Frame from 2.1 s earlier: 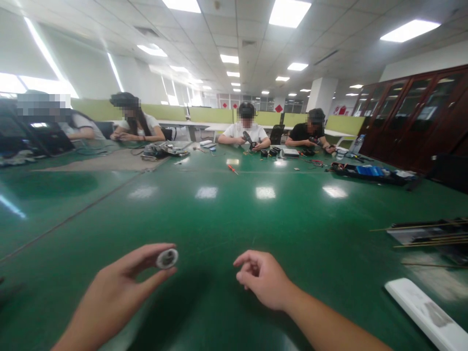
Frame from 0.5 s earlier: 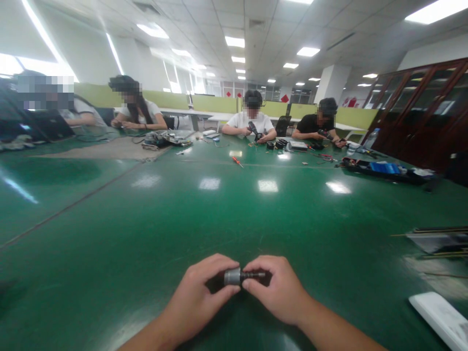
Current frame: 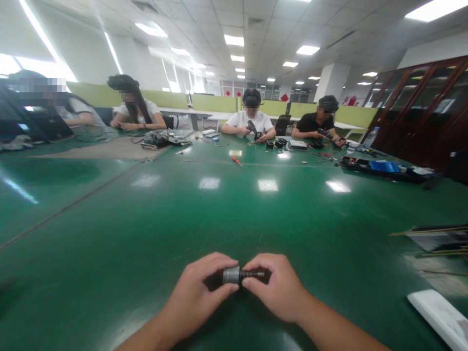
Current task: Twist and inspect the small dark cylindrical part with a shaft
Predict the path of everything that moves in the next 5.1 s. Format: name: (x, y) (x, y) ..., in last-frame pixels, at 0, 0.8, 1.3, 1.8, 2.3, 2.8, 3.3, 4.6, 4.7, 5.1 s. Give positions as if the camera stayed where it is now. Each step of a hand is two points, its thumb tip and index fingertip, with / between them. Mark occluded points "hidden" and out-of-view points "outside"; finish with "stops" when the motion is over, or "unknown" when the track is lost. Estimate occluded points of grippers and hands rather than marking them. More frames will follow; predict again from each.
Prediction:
left hand: (236, 284)/(239, 270) (236, 282)/(238, 270) (235, 281)/(238, 270) (235, 281)/(239, 269) (234, 281)/(238, 269) (233, 281)/(237, 268) (232, 280)/(237, 267) (231, 277)/(236, 265) stops

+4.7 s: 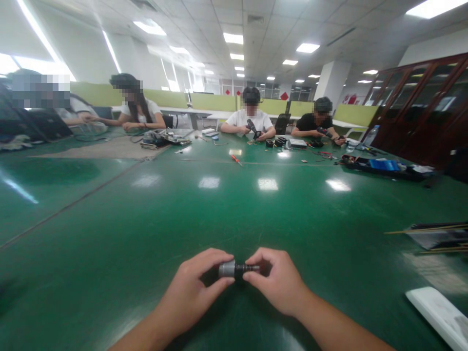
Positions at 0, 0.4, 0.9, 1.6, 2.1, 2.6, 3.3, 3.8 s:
left hand: (230, 274)/(234, 262) (228, 274)/(233, 261) (227, 274)/(232, 261) (227, 273)/(231, 260) (226, 272)/(229, 259) (226, 271)/(229, 258) stops
right hand: (246, 276)/(246, 271) (247, 275)/(247, 271) (247, 274)/(248, 270) (248, 272)/(248, 268) (249, 271)/(248, 267) (250, 269)/(249, 266) (251, 267)/(251, 265) (253, 266)/(252, 263)

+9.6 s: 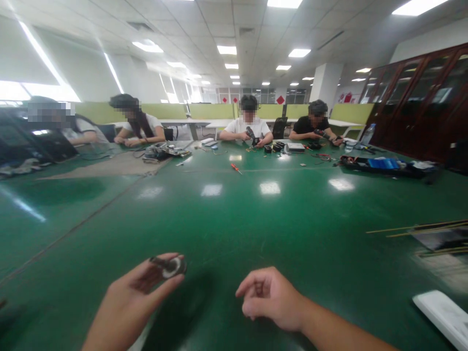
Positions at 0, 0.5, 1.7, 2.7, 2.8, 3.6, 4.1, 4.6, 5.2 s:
small dark and silver cylindrical part with a shaft: hidden (232, 278) (240, 282) stops
right hand: (239, 313)/(238, 298) (247, 298)/(244, 258) (248, 290)/(242, 285) (248, 292)/(246, 290) stops

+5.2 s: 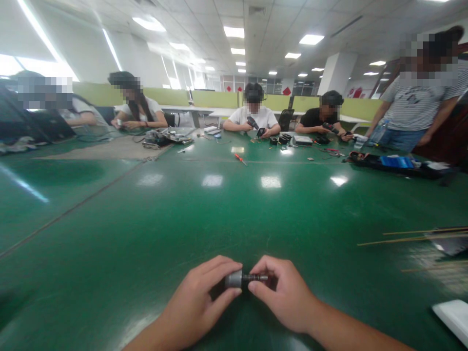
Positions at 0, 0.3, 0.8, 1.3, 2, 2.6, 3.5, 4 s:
small dark and silver cylindrical part with a shaft: (241, 280) (240, 279) (239, 278) (238, 276) (236, 275) (235, 273) (235, 270) (234, 269)
left hand: (234, 289)/(245, 273) (235, 288)/(245, 273) (233, 287)/(243, 271) (232, 285)/(242, 269) (229, 284)/(238, 267) (228, 282)/(237, 265) (226, 279)/(236, 262) (225, 278)/(236, 262)
right hand: (251, 287)/(252, 286) (252, 285)/(253, 284) (252, 284)/(253, 281) (252, 284)/(254, 281) (255, 281)/(255, 281) (254, 281)/(255, 279) (257, 278)/(258, 278) (257, 276)/(259, 277)

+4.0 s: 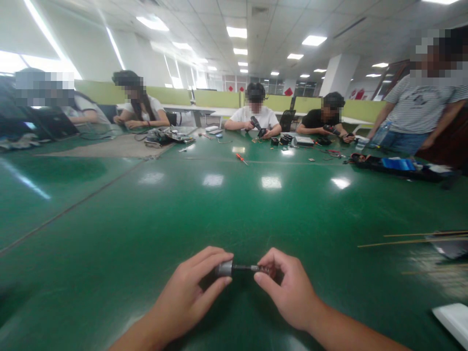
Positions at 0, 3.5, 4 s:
right hand: (257, 276)/(260, 277) (249, 304)/(237, 305) (247, 308)/(238, 306)

